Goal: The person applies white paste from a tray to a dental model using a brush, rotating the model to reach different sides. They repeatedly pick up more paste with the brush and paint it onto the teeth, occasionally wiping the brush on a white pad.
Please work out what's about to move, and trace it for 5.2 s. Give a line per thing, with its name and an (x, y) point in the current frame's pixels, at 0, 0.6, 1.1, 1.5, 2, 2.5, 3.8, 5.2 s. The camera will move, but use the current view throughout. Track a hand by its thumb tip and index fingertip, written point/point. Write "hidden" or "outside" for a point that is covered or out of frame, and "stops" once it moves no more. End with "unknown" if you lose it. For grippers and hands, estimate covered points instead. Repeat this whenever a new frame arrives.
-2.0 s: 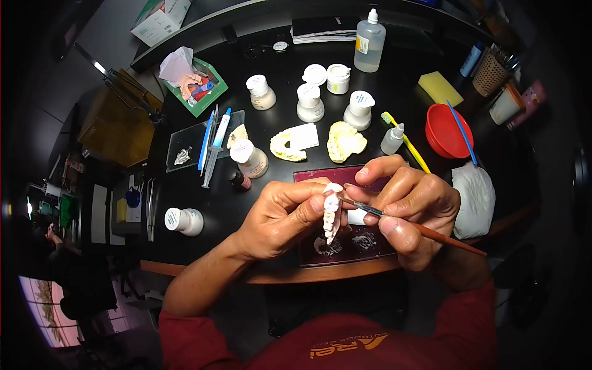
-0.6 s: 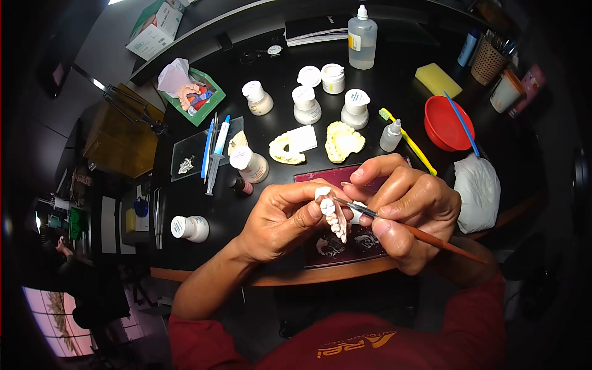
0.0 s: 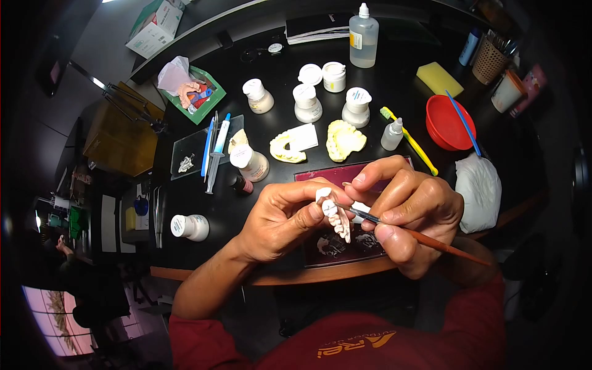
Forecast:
fine brush with red-brown wooden handle: (413, 234) (414, 234) (415, 235) (415, 235) (413, 229) (411, 228) (424, 241) (415, 250)
right hand: (383, 226)/(393, 221) (384, 228)/(394, 223) (384, 228)/(394, 223) (385, 227)/(395, 222) (384, 219)/(395, 215) (376, 220)/(391, 217) (396, 227)/(397, 227) (382, 238)/(391, 238)

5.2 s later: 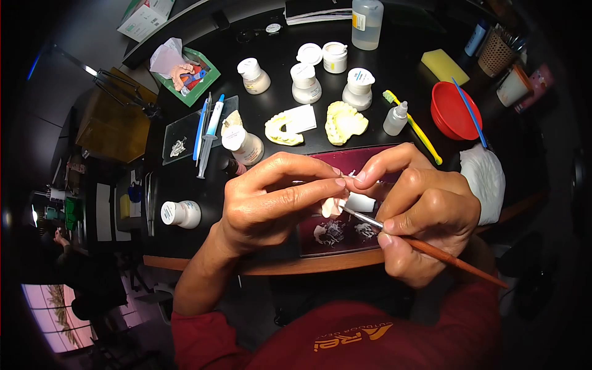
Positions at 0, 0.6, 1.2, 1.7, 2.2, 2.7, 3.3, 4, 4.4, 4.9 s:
pale pink dental model: (334, 205) (334, 205) (331, 203) (331, 202) (332, 207) (333, 207) (333, 207) (331, 176) (328, 172) (329, 185)
fine brush with red-brown wooden handle: (422, 246) (421, 248) (427, 242) (423, 246) (431, 237) (430, 239) (428, 245) (425, 217) (409, 213) (412, 225)
left hand: (319, 196)/(344, 184) (317, 196)/(342, 182) (321, 197)/(341, 179) (321, 197)/(341, 180) (315, 195)/(344, 183) (312, 195)/(343, 185) (313, 195)/(344, 184) (312, 173)/(330, 164) (306, 167)/(326, 156) (311, 175)/(336, 167)
right hand: (386, 231)/(397, 232) (385, 232)/(395, 233) (386, 221)/(392, 224) (382, 224)/(393, 230) (395, 220)/(398, 221) (391, 222)/(397, 225) (387, 234)/(399, 236) (392, 205)/(401, 193) (378, 204)/(382, 183) (377, 204)/(387, 201)

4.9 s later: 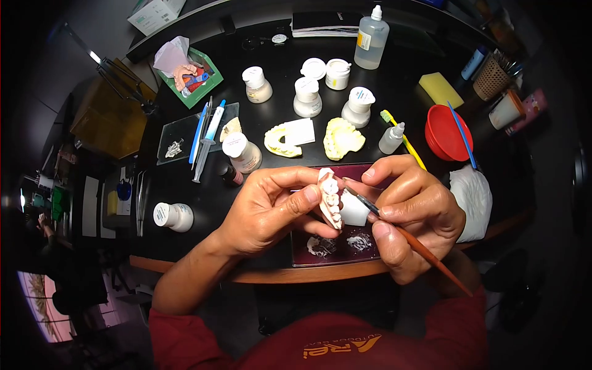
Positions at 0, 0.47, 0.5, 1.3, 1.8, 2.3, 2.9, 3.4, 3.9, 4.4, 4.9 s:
pale pink dental model: (329, 198) (336, 207) (337, 207) (338, 209) (329, 179) (329, 176) (327, 173) (336, 178) (344, 209) (337, 211) (323, 192)
fine brush with red-brown wooden handle: (408, 238) (413, 245) (413, 245) (415, 245) (402, 211) (400, 216) (394, 204) (409, 193) (411, 198) (419, 205) (426, 276)
left hand: (314, 187)/(336, 181) (319, 201)/(342, 191) (318, 202)/(343, 191) (322, 202)/(339, 196) (309, 176)/(320, 171) (309, 179)/(315, 174) (308, 176)/(322, 176) (306, 174)/(331, 179) (322, 240)/(345, 174) (323, 247)/(344, 173) (333, 226)/(315, 147)
right hand: (376, 218)/(387, 215) (382, 227)/(391, 223) (383, 227)/(392, 223) (384, 228)/(395, 221) (363, 191)/(366, 178) (368, 203)/(374, 181) (355, 181)/(364, 164) (366, 173)/(373, 154) (362, 189)/(370, 175) (382, 187)/(390, 164) (411, 263)/(415, 262)

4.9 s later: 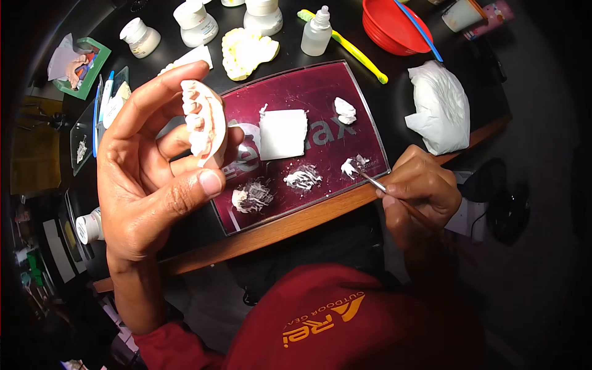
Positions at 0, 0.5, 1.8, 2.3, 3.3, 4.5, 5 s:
pale pink dental model: (204, 123) (207, 126) (236, 143) (238, 154) (237, 158) (238, 159) (230, 155)
fine brush with red-brown wooden handle: (413, 210) (416, 212) (409, 227) (340, 233) (332, 243) (333, 243) (456, 173)
left hand: (222, 176)/(189, 66) (225, 177)/(186, 67) (240, 204)/(235, 86) (231, 214)/(243, 104) (231, 214)/(244, 109) (232, 218)/(246, 110) (232, 212)/(240, 101)
right hand: (387, 194)/(392, 193) (389, 192)/(395, 193) (379, 222)/(394, 193) (292, 207)/(295, 209) (280, 217)/(280, 217) (282, 220)/(281, 225) (412, 115)/(449, 102)

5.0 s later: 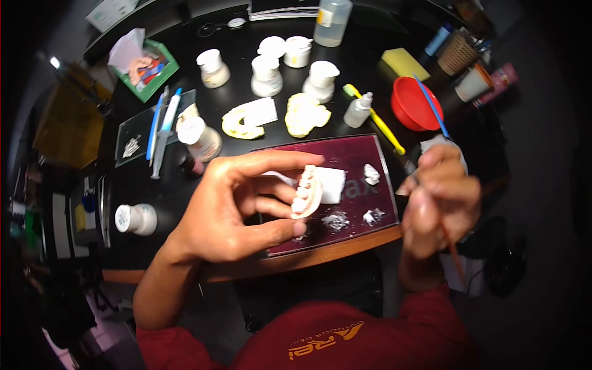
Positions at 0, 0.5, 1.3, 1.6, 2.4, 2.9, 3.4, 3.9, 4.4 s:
pale pink dental model: (307, 192) (304, 187) (298, 179) (296, 180) (303, 185) (304, 187) (305, 189) (307, 189) (299, 181)
fine brush with red-brown wooden handle: (437, 215) (482, 124) (428, 242) (426, 242) (425, 240) (424, 241) (423, 239) (425, 241) (430, 227)
left hand: (302, 229)/(317, 160) (299, 222)/(312, 157) (302, 213)/(288, 138) (305, 213)/(283, 138) (308, 220)/(292, 143) (305, 222)/(294, 145) (304, 223)/(297, 149) (307, 224)/(300, 149) (302, 216)/(293, 142)
right hand: (415, 183)/(435, 176) (451, 115)/(453, 112) (403, 231)/(406, 227) (399, 232)/(403, 228) (398, 231)/(401, 225) (395, 231)/(399, 226) (398, 232)/(400, 226) (397, 230)/(401, 227) (408, 207)/(403, 193)

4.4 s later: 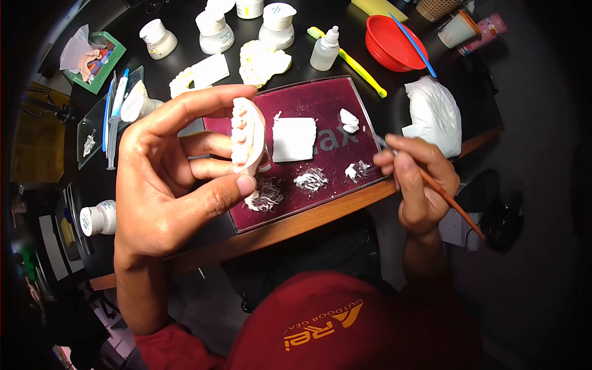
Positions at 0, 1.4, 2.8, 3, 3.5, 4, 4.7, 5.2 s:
pale pink dental model: (247, 136) (250, 141) (260, 159) (257, 159) (257, 160) (255, 160) hidden hidden
fine brush with red-brown wooden handle: (430, 180) (411, 207) (376, 222) (349, 228) (337, 233) (335, 234) stops
left hand: (254, 181)/(238, 90) (257, 185)/(233, 91) (245, 211)/(264, 115) (240, 210)/(267, 118) (245, 211)/(269, 119) (247, 213)/(268, 120) unknown
right hand: (399, 157)/(391, 140) (391, 190)/(390, 186) (337, 211)/(344, 197) (306, 213)/(311, 203) (292, 217)/(303, 210) (291, 214)/(300, 209) (292, 214)/(302, 209) (293, 220)/(301, 214)

